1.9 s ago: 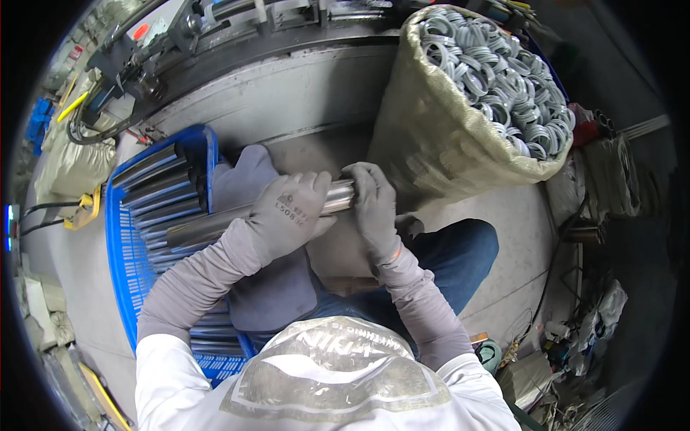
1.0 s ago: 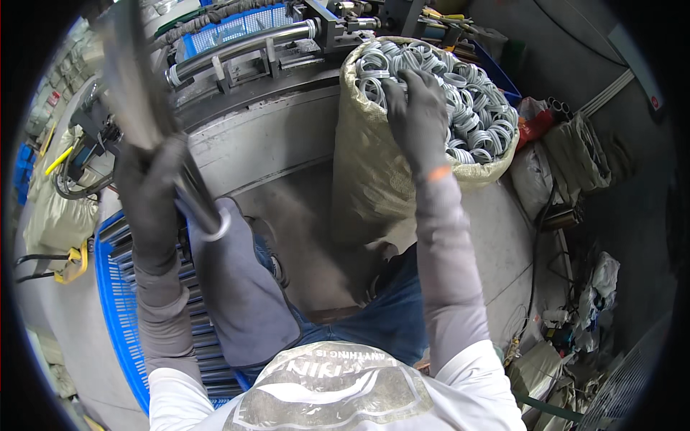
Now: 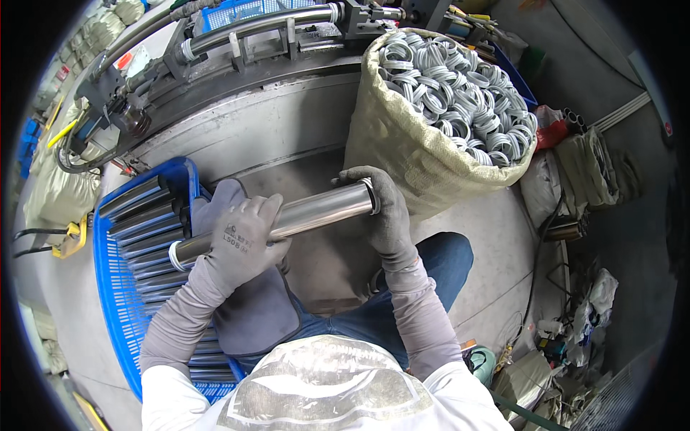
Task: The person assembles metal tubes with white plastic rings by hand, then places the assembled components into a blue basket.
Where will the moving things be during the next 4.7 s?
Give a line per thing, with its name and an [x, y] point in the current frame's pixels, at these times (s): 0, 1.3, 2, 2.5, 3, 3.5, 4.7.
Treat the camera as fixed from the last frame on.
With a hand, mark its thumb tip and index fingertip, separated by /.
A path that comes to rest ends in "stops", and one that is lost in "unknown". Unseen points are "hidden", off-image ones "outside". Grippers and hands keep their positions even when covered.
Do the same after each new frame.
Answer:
shiny metal tube: [275, 223] [253, 223] [237, 99] [266, 16] [258, 27] stops
white plastic ring: [176, 255] [165, 264] [138, 165] [176, 55] hidden hidden hidden
white plastic ring: [370, 196] [339, 191] [343, 68] [340, 7] hidden hidden hidden
white plastic ring: hidden hidden [401, 182] [344, 210] [383, 194] [373, 192] [334, 210]
left hand: [282, 237]/[278, 200] [259, 240]/[256, 204] [240, 136]/[239, 94] [263, 32]/[267, 10] [188, 196]/[182, 180] [202, 309]/[199, 302] [302, 237]/[298, 201]
right hand: [362, 182]/[355, 169] [441, 108]/[446, 102] [399, 176]/[403, 145] [350, 196]/[340, 206] [386, 184]/[375, 188] [386, 178]/[368, 182] [340, 192]/[327, 185]

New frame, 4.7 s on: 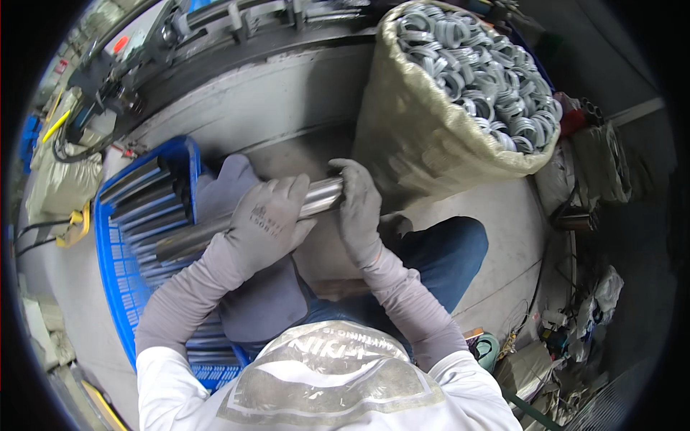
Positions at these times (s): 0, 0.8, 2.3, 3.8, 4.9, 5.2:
shiny metal tube: [253, 219] [139, 123] [268, 211] [276, 206] [242, 91] outside
white plastic ring: [344, 191] [284, 145] [169, 249] [173, 246] [135, 160] [157, 38]
white plastic ring: hidden hidden [377, 146] [364, 175] [367, 66] outside
left hand: [309, 220]/[305, 182] [137, 112]/[143, 77] [285, 221]/[278, 182] [274, 226]/[272, 182] [248, 114]/[246, 71] [268, 3]/outside
right hand: [351, 172]/[337, 164] [476, 87]/[478, 75] [383, 138]/[381, 132] [365, 161]/[356, 147] [492, 91]/[494, 87] [370, 195]/[372, 163]

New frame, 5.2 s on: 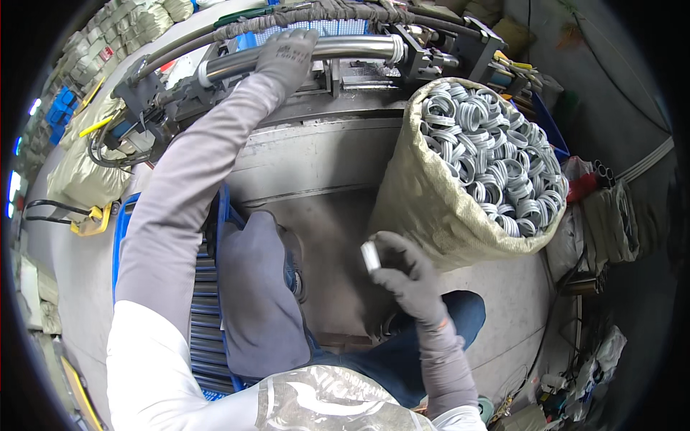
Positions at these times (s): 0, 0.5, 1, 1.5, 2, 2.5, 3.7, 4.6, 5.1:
shiny metal tube: hidden hidden hidden [199, 316] [243, 282] [274, 277] [290, 261] [289, 270] [284, 266]
white plastic ring: [204, 73] [224, 75] hidden hidden hidden hidden [229, 76] stops
white plastic ring: [397, 50] [385, 54] [379, 52] stops
white plastic ring: [371, 256] [369, 263] [405, 250] [374, 251] [363, 254] [362, 264] [197, 279] [194, 287] [192, 282]
left hand: [310, 64]/[314, 37] [304, 69]/[314, 42] [200, 283]/[195, 268] [209, 318]/[206, 306] [273, 284]/[277, 246] [320, 287]/[325, 248] [290, 268]/[292, 229] [298, 281]/[299, 246] [306, 277]/[298, 253]
right hand: [383, 267]/[388, 238] [376, 262]/[362, 243] [416, 241]/[400, 229] [382, 237]/[367, 226] [365, 236]/[352, 234] [363, 250]/[351, 242] [517, 193]/[534, 168] [379, 249]/[370, 223] [374, 237]/[364, 224]

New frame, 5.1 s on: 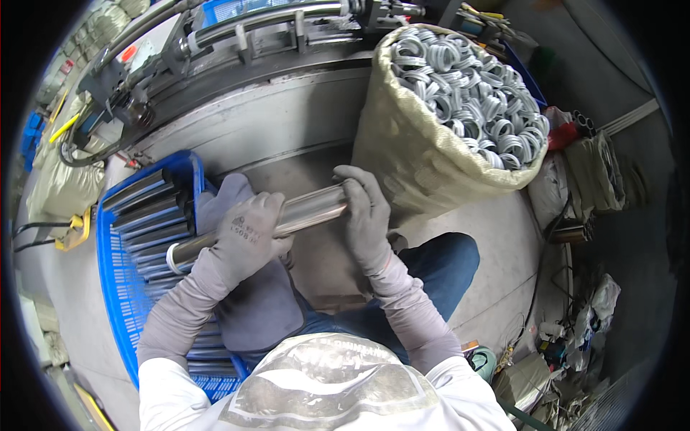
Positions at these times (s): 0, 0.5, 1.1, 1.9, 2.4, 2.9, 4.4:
shiny metal tube: [264, 221] [259, 221] [252, 220] [261, 6] [267, 18] stops
white plastic ring: [174, 258] [169, 273] [159, 267] [173, 37] [192, 45] hidden [195, 41]
white plastic ring: [350, 197] [337, 183] [341, 183] [348, 0] [352, 9] stops
white plastic ring: hidden hidden [479, 119] [371, 191] [371, 198] [386, 189] [320, 210]
left hand: [289, 234]/[278, 209] [256, 241]/[252, 203] [261, 239]/[255, 199] [271, 16]/outside [273, 38]/[283, 14] [187, 273]/[185, 261] [297, 233]/[291, 204]
right hand: [354, 181]/[342, 170] [465, 108]/[482, 92] [482, 126]/[482, 98] [375, 192]/[363, 177] [372, 202]/[363, 189] [390, 186]/[381, 174] [322, 198]/[313, 190]

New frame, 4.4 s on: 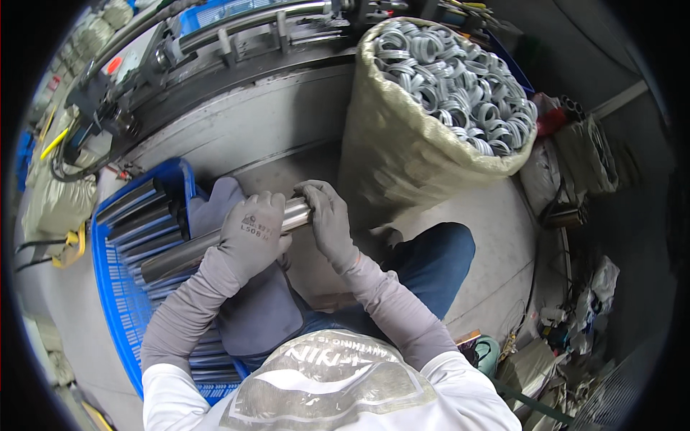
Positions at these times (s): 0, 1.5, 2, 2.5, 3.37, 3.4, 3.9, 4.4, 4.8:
shiny metal tube: [230, 237] [247, 218] [252, 221] [257, 224] [257, 225] [257, 225] [255, 231] [217, 162] [246, 15]
white plastic ring: [310, 208] [161, 270] [163, 267] [166, 265] [166, 264] [165, 264] [165, 265] [124, 214] [155, 57]
white plastic ring: hidden hidden hidden [388, 172] [348, 197] [348, 196] [336, 204] [314, 122] outside
left hand: [289, 233]/[280, 204] [266, 228]/[256, 198] [267, 234]/[259, 200] [269, 239]/[263, 202] [276, 238]/[268, 208] [276, 238]/[268, 208] [274, 244]/[267, 213] [216, 181]/[217, 137] [250, 25]/outside
right hand: [311, 196]/[302, 189] [453, 94]/[442, 76] [475, 100]/[469, 84] [365, 175]/[370, 154] [353, 175]/[331, 166] [353, 174]/[331, 166] [336, 181]/[318, 183] [466, 104]/[468, 72] [469, 89]/[485, 63]

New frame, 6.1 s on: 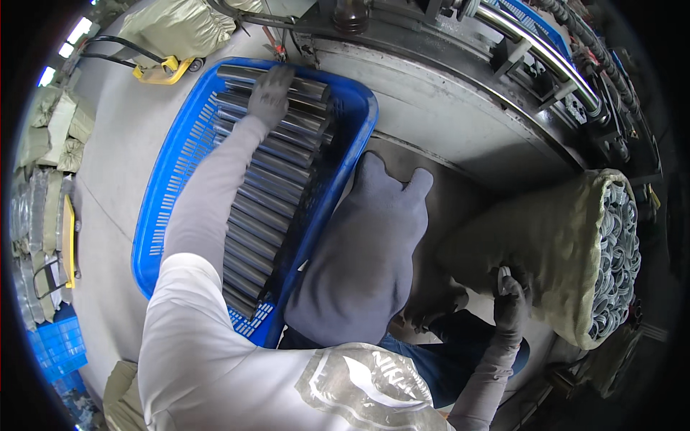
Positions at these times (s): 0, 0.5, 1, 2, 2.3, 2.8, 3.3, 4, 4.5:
shiny metal tube: [274, 82] [323, 104] [423, 258] [502, 158] [462, 260] [459, 270] [447, 265] [431, 247] [425, 245]
white plastic ring: [503, 280] [498, 269] [497, 292] [509, 276] [361, 244] [351, 244] [340, 231] [314, 233] [306, 226]
white plastic ring: hidden hidden hidden hidden hidden [525, 293] [515, 295] [504, 266] [500, 267]
left hand: [284, 95]/[293, 73] [353, 122]/[382, 82] [443, 281]/[466, 259] [539, 145]/[531, 94] [454, 273]/[482, 245] [450, 280]/[471, 257] [445, 276]/[459, 258] [418, 262]/[445, 229] [414, 263]/[439, 228]
right hand: [509, 277]/[506, 265] [521, 259]/[497, 243] [515, 282]/[496, 263] [592, 304]/[609, 296] [591, 289]/[604, 280] [528, 296]/[538, 278] [530, 293]/[520, 268] [595, 276]/[611, 257] [592, 279]/[598, 267]

